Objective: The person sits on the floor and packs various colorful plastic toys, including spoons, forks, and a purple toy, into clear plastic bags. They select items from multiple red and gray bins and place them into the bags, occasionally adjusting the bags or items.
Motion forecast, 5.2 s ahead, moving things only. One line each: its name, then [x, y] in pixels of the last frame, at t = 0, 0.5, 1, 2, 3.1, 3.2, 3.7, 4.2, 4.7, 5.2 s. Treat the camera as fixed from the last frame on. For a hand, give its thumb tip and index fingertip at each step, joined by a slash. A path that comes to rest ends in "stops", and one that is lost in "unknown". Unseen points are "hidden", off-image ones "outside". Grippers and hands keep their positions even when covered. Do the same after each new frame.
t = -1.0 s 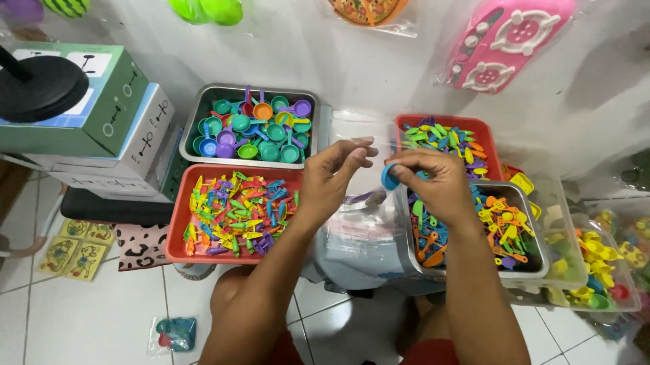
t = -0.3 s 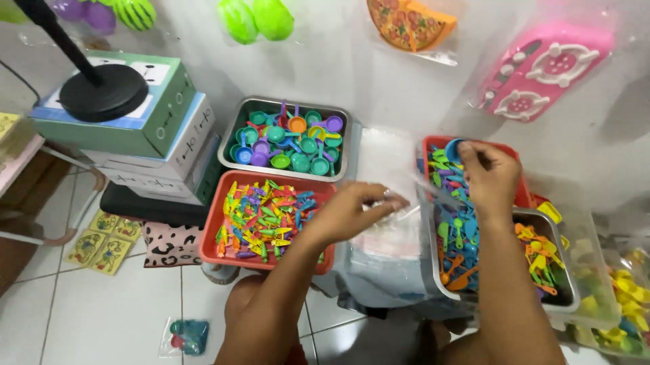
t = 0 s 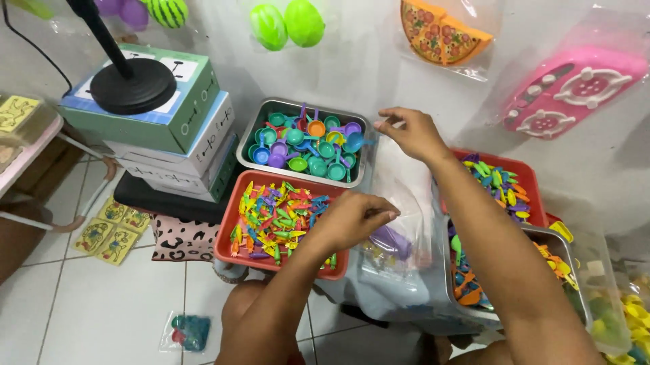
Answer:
purple toy pan: hidden hidden [403, 119] [483, 180] [438, 203] [436, 201] [434, 201] [430, 215] [439, 191] [434, 195]
clear plastic bag with purple and yellow toys: [391, 238] [386, 237] [392, 235] [424, 220] [428, 229] [427, 227] [424, 226] [425, 222] [426, 211] [424, 220]
left hand: [388, 219]/[393, 217] [379, 216]/[382, 216] [394, 205]/[403, 199] [442, 207]/[444, 197] [445, 217]/[450, 201] [445, 212]/[448, 197] [439, 209]/[444, 195] [438, 209]/[442, 197] [441, 232]/[439, 174] [431, 219]/[437, 212]
right hand: [378, 126]/[381, 116] [355, 135]/[353, 125] [410, 125]/[403, 111] [486, 175]/[502, 177] [448, 192]/[443, 198] [445, 205]/[449, 185] [441, 201]/[455, 176] [439, 202]/[458, 164] [442, 195]/[446, 182] [458, 188]/[459, 184]

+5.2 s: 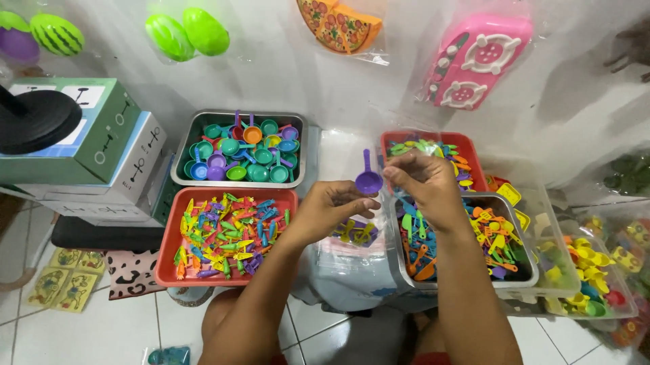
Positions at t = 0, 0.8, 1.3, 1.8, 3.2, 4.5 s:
purple toy pan: [369, 181] [355, 181] [358, 184] [354, 205] [366, 190] [368, 186]
clear plastic bag with purple and yellow toys: [363, 208] [360, 201] [363, 199] [365, 206] [365, 186] [371, 184]
left hand: [369, 206]/[374, 197] [370, 200]/[368, 191] [371, 204]/[371, 190] [370, 208]/[375, 189] [348, 179]/[359, 173] [360, 195]/[350, 176]
right hand: [388, 171]/[389, 167] [369, 187]/[371, 178] [378, 177]/[378, 170] [387, 167]/[388, 164] [383, 167]/[382, 161] [383, 173]/[381, 169]

